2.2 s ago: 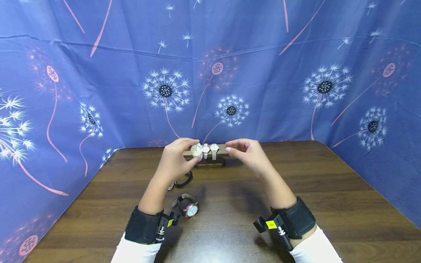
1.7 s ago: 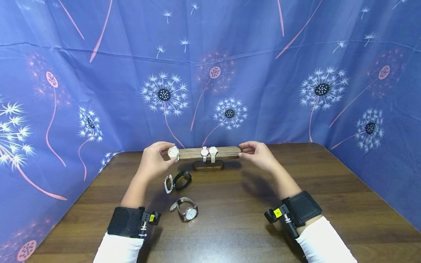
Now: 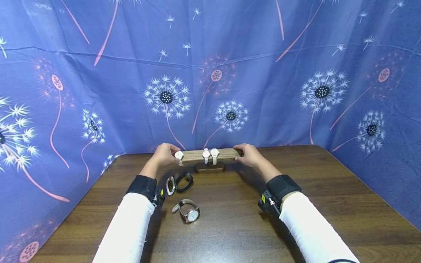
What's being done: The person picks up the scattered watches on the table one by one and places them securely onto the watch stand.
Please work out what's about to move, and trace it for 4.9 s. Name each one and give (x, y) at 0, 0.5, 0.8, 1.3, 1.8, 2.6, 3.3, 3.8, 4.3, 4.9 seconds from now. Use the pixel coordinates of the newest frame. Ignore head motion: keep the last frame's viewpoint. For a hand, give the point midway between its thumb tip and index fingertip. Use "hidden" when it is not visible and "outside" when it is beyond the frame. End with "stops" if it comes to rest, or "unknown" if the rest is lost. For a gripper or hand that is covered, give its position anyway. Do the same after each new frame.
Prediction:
cream strap watch: (179, 156) (180, 156) (181, 157) (183, 156) (186, 156) (193, 156) (198, 156) stops
left hand: (184, 159) (185, 159) (186, 159) (188, 159) (190, 158) (198, 158) (204, 158) (204, 158) (199, 157) (185, 166)
right hand: (239, 153) (238, 153) (238, 153) (238, 153) (238, 153) (238, 153) (238, 153) (238, 154) (237, 150) (214, 176)

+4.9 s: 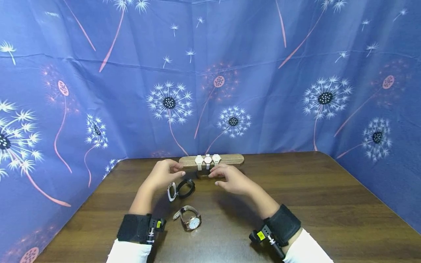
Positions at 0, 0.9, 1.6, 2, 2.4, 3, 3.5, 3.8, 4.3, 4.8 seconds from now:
brown strap watch with large white dial: (191, 220) (191, 220) (194, 217) (206, 183) (214, 167) (212, 168) (208, 169) (209, 171) (222, 161) (243, 154)
left hand: (187, 171) (182, 171) (183, 172) (195, 170) (214, 172) (217, 168) (212, 172) (212, 175) (205, 164) (190, 161)
right hand: (216, 181) (190, 232) (191, 215) (206, 177) (218, 159) (218, 159) (212, 172) (214, 175) (226, 163) (248, 156)

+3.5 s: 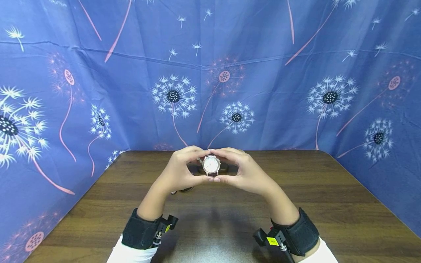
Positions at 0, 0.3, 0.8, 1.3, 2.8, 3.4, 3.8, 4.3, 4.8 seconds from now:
brown strap watch with large white dial: (211, 164) (212, 166) (225, 157) (246, 151) (244, 154) (242, 154) (240, 154) (239, 154) (236, 154)
left hand: (216, 167) (216, 170) (209, 159) (193, 155) (188, 157) stops
right hand: (216, 167) (218, 170) (230, 159) (251, 153) (249, 155) (247, 156) (245, 155) (244, 155) (240, 155)

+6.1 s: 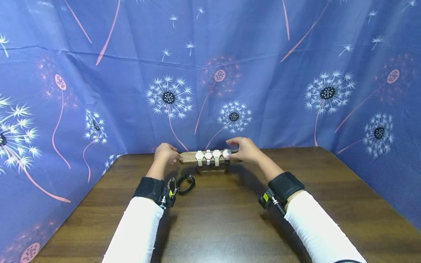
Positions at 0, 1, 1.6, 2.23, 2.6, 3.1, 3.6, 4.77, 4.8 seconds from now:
black watch: (186, 184) (186, 184) (186, 184) (186, 183) (186, 185) (190, 183) (207, 173) (218, 168) (218, 168)
left hand: (182, 155) (174, 164) (174, 169) (176, 169) (176, 169) (178, 169) (191, 167) (219, 167) (220, 167)
right hand: (230, 151) (210, 180) (199, 181) (193, 181) (193, 184) (196, 181) (211, 174) (217, 170) (217, 170)

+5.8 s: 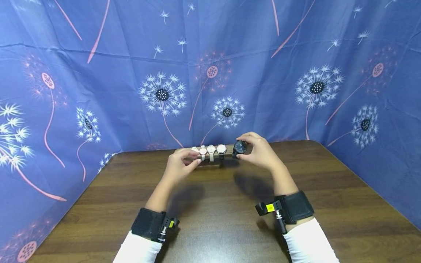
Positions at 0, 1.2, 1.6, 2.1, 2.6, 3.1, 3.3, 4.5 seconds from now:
left hand: (202, 158) (186, 153) (186, 153) (186, 153) (186, 154) (176, 154) (172, 161) (170, 180)
right hand: (241, 149) (237, 147) (234, 149) (233, 149) (233, 150) (244, 146) (246, 152) (239, 171)

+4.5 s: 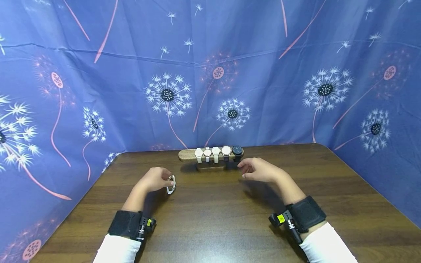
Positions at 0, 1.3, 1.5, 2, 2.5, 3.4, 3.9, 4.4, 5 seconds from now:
white strap watch: (171, 185) (205, 155) (209, 155) (212, 157) (207, 161) (177, 151) (170, 152) (177, 154) (181, 155)
left hand: (174, 181) (201, 150) (207, 150) (216, 155) (213, 160) (182, 149) (175, 152) (182, 154) (186, 155)
right hand: (245, 174) (214, 151) (219, 149) (220, 149) (213, 155) (249, 141) (248, 153) (244, 152) (245, 151)

